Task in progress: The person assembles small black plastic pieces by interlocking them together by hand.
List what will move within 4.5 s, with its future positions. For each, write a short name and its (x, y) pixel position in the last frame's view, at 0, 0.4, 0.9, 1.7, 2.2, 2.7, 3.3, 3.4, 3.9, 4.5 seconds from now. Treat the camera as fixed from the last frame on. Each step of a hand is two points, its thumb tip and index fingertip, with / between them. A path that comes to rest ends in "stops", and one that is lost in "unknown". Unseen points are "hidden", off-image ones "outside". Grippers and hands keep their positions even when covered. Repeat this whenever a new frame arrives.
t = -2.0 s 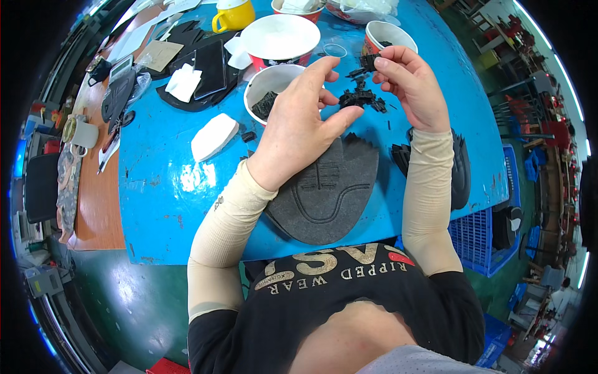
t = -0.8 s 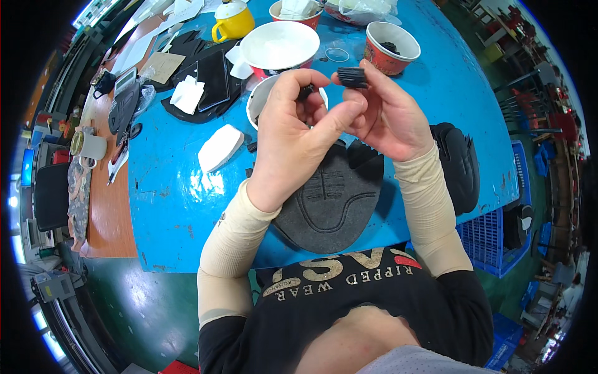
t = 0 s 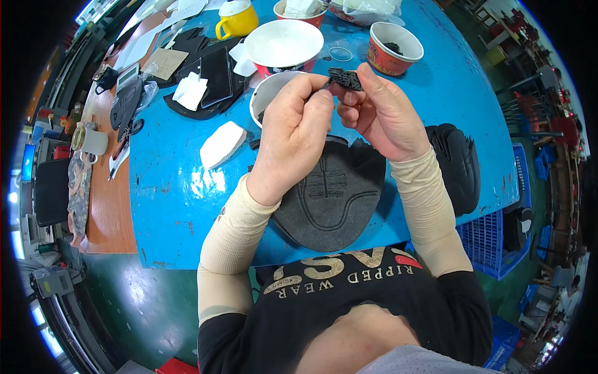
small stack of black plastic pieces: (345, 79) (355, 67) (370, 56) (353, 74) (354, 71) (376, 122) (380, 109) (381, 107) (384, 98) (384, 96)
thin black plastic strip: (326, 84) (328, 81) (328, 78) (334, 93) (320, 87) (335, 96) (349, 84) (348, 89) hidden hidden
left hand: (333, 94)/(340, 84) (318, 87)/(340, 88) (322, 86)/(342, 82) (327, 97)/(340, 103) (312, 93)/(322, 90) (326, 94)/(340, 121) (309, 78)/(333, 76) (318, 84)/(336, 77) (336, 99)/(349, 85) (334, 93)/(337, 90)
right hand: (370, 67)/(344, 88) (372, 60)/(341, 79) (385, 58)/(376, 43) (372, 73)/(363, 66) (375, 67)/(363, 59) (368, 81)/(348, 81) (367, 81)/(355, 80) (364, 85)/(355, 82) (356, 94)/(353, 88) (360, 94)/(357, 86)

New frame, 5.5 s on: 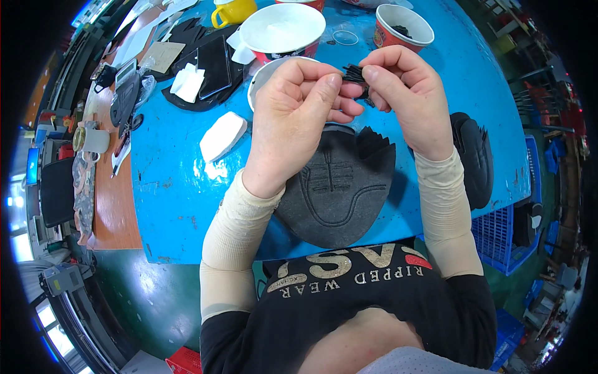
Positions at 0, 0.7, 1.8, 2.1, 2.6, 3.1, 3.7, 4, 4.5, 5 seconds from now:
left hand: (333, 75)/(339, 76) (323, 66)/(327, 66) (334, 81)/(335, 75) (352, 94)/(347, 84) (360, 101)/(352, 83) (344, 86)/(347, 78) (268, 42)/(271, 27) (250, 35)/(253, 23) (241, 30)/(243, 19) (304, 52)/(329, 57)
right hand: (368, 73)/(364, 67) outside (411, 107)/(414, 99) (383, 78)/(387, 70) (369, 96)/(376, 87) (369, 93)/(365, 81) (417, 16)/(419, 9) (364, 31)/(363, 23) (312, 70)/(310, 65) (343, 58)/(336, 45)

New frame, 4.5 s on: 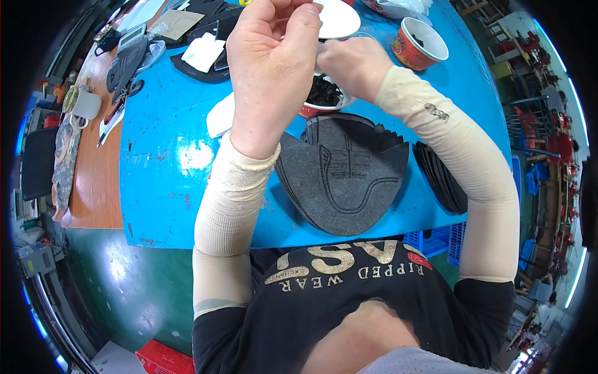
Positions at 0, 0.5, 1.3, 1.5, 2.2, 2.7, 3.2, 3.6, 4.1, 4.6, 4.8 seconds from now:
long stack of black plastic pieces: hidden (347, 47) (349, 58) (340, 48) (355, 56) (360, 60) (360, 60) (357, 60) (343, 75) stops
short stack of black plastic pieces: hidden (371, 50) (381, 57) (377, 49) (393, 64) (394, 66) (396, 66) (392, 66) (391, 63) (390, 67) (393, 70)
left hand: (307, 3)/outside (356, 42)/(371, 54) (350, 57)/(363, 59) (341, 48)/(355, 49) (360, 55)/(358, 39) (367, 61)/(367, 43) (365, 56)/(370, 48) (363, 58)/(367, 50) (374, 80)/(366, 59) (371, 81)/(364, 70) (370, 81)/(364, 72)
right hand: (337, 63)/(335, 58) (386, 57)/(383, 45) (405, 55)/(384, 42) (398, 57)/(380, 40) (415, 64)/(391, 47) (416, 65)/(392, 48) (416, 63)/(394, 49) (416, 65)/(395, 50) (419, 64)/(402, 50) (405, 71)/(400, 57) (407, 72)/(400, 59)

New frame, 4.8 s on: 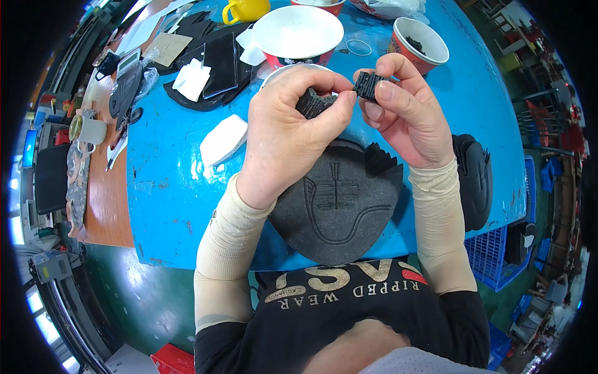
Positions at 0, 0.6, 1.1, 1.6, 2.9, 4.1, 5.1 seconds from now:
long stack of black plastic pieces: (315, 104) (299, 93) (291, 100) (283, 93) (328, 75) (331, 86) (324, 76)
short stack of black plastic pieces: (371, 86) (373, 97) (386, 91) (377, 89) (371, 77) (382, 81) (376, 71)
left hand: (347, 102)/(340, 92) (337, 88)/(336, 90) (305, 101)/(298, 95) (298, 94)/(291, 89) (316, 68)/(330, 64) (330, 83)/(337, 81) (316, 74)/(326, 73)
right hand: (386, 88)/(380, 72) (388, 78)/(366, 74) (388, 70)/(375, 74) (378, 73)/(368, 72) (389, 76)/(365, 58) (399, 85)/(375, 60) (397, 68)/(365, 54)

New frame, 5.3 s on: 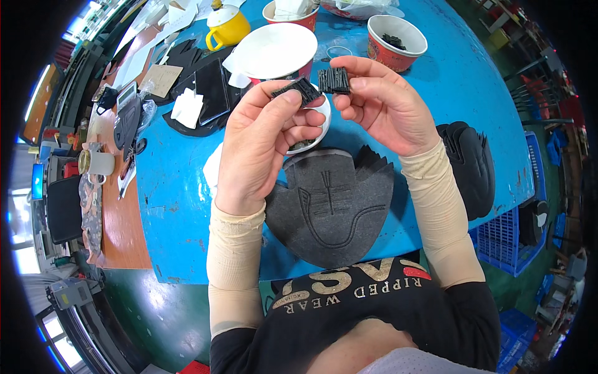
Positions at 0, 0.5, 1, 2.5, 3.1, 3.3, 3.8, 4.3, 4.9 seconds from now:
long stack of black plastic pieces: (298, 91) (293, 93) (316, 95) (337, 94) (348, 86) (337, 95) (323, 95) (328, 94) (326, 90)
short stack of black plastic pieces: (334, 80) (365, 49) (400, 39) stops
left hand: (290, 92)/(299, 88) (287, 92)/(295, 86) (307, 97)/(316, 86) (336, 116)/(329, 86) (305, 93)/(317, 79) (297, 89)/(310, 75) (295, 90)/(304, 72) (325, 103)/(316, 78) (312, 97)/(306, 78)
right hand: (364, 79)/(336, 64) (386, 58)/(374, 40) (386, 56)/(380, 46) (361, 88)/(337, 82) (362, 78)/(348, 79) (352, 92)/(345, 87) (338, 102)/(335, 95) (348, 91)/(339, 84) (353, 89)/(338, 82)

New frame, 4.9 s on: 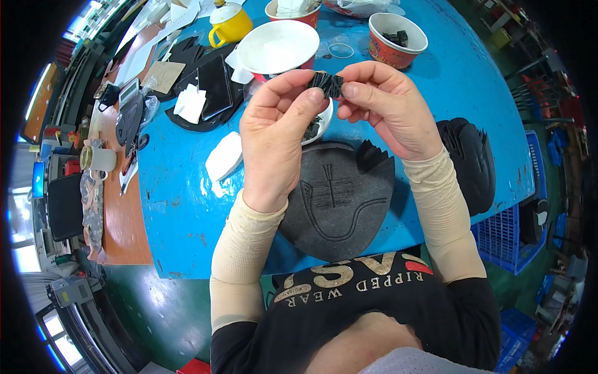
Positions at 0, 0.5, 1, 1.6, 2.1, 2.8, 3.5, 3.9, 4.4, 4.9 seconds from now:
long stack of black plastic pieces: (326, 85) (322, 89) (325, 88) (326, 72) hidden hidden hidden hidden hidden hidden
loose cluster of black plastic pieces: (369, 100) (369, 100) (369, 100) (369, 100) (369, 100) (369, 100) (378, 85) (332, 98) (327, 86) (333, 84)
left hand: (313, 91)/(307, 73) (316, 99)/(308, 79) (325, 109)/(312, 81) (327, 100)/(315, 66) (315, 97)/(308, 65) (302, 89)/(303, 67) (338, 105)/(339, 86) (355, 115)/(334, 69) (322, 98)/(329, 72) (325, 107)/(321, 70)
right hand: (353, 84)/(338, 77) (340, 94)/(337, 82) (345, 89)/(329, 76) (405, 10)/(401, 1) (341, 76)/(322, 63) (374, 75)/(365, 68) (382, 65)/(385, 63) (383, 55)/(373, 52) (408, 53)/(395, 50) (355, 85)/(346, 68)

